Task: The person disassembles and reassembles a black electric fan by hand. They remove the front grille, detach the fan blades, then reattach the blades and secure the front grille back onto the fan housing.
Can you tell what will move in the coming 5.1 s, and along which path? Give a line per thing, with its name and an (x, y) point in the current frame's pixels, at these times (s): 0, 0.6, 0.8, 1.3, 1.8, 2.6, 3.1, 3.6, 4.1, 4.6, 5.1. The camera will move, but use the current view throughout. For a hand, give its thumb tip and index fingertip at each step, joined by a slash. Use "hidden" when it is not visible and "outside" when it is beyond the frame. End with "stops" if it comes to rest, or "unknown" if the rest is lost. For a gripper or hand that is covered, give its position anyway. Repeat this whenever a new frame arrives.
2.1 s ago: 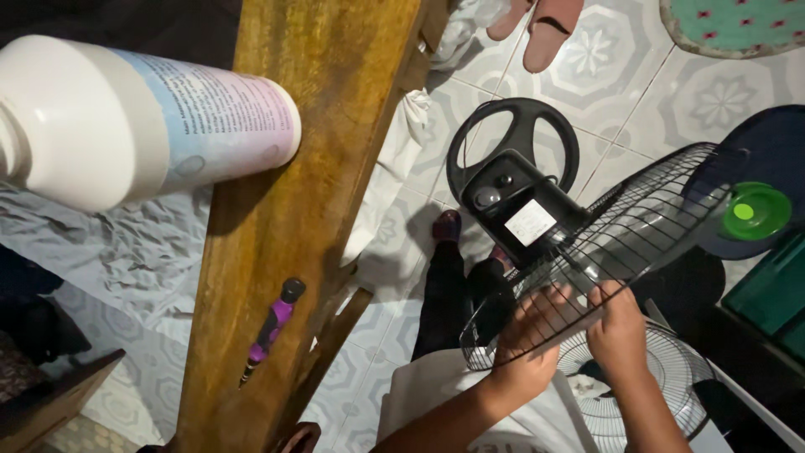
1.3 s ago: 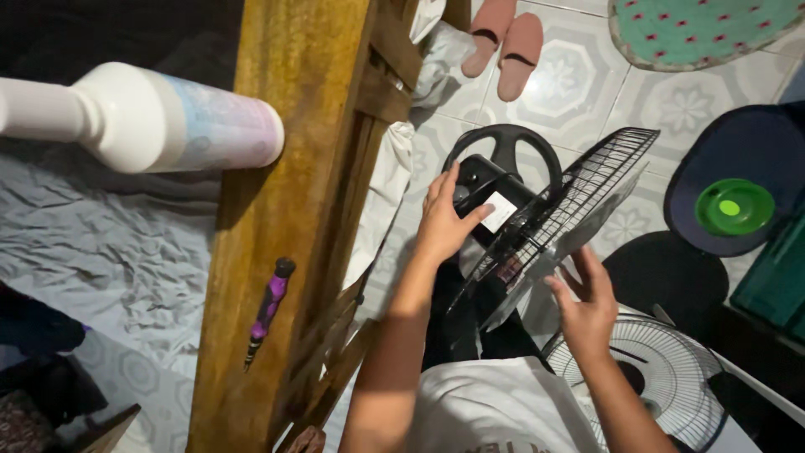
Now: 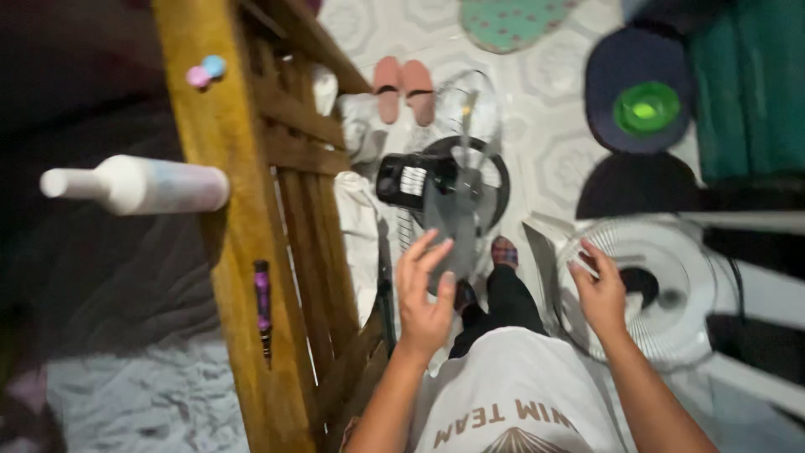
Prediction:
translucent gray fan blade: (458, 201) (458, 201) (458, 201) (458, 201) (458, 201) (458, 201) (458, 201) (458, 189) (466, 194) (466, 189) (465, 184)
small gray blade lock cap: (673, 299) (673, 299) (673, 299) (640, 319) (604, 341) hidden hidden hidden (478, 245) (503, 202) (487, 198)
left hand: (448, 273)/(446, 243) (604, 376)/(620, 362) (629, 375)/(639, 363) (637, 369)/(641, 358) (643, 359)/(636, 336) (447, 367)/(460, 345) (460, 289)/(450, 269) (460, 249)/(443, 232) (492, 247)/(471, 221) (473, 233)/(461, 204) (452, 209)/(444, 205)
right hand: (572, 267)/(584, 242) (657, 360)/(661, 353) (670, 350)/(676, 341) (673, 338)/(677, 315) (644, 363)/(645, 345) (490, 314)/(477, 298) (484, 205)/(449, 186) (486, 199)/(474, 167) (505, 260)/(489, 232) (498, 215)/(502, 193) (481, 203)/(485, 183)

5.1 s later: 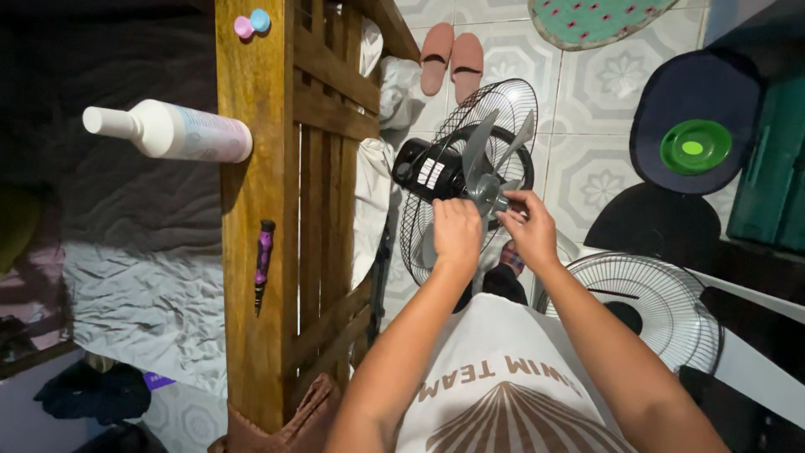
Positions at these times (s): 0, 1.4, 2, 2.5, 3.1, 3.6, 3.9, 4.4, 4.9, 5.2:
right hand: (498, 214)/(506, 195) (491, 204)/(503, 195) (492, 204)/(503, 198) (508, 181)/(501, 215) (502, 196)/(505, 206) (509, 191)/(509, 198) (509, 198)/(507, 200) (507, 189)/(503, 217) (499, 198)/(505, 189) (498, 198)/(505, 202)

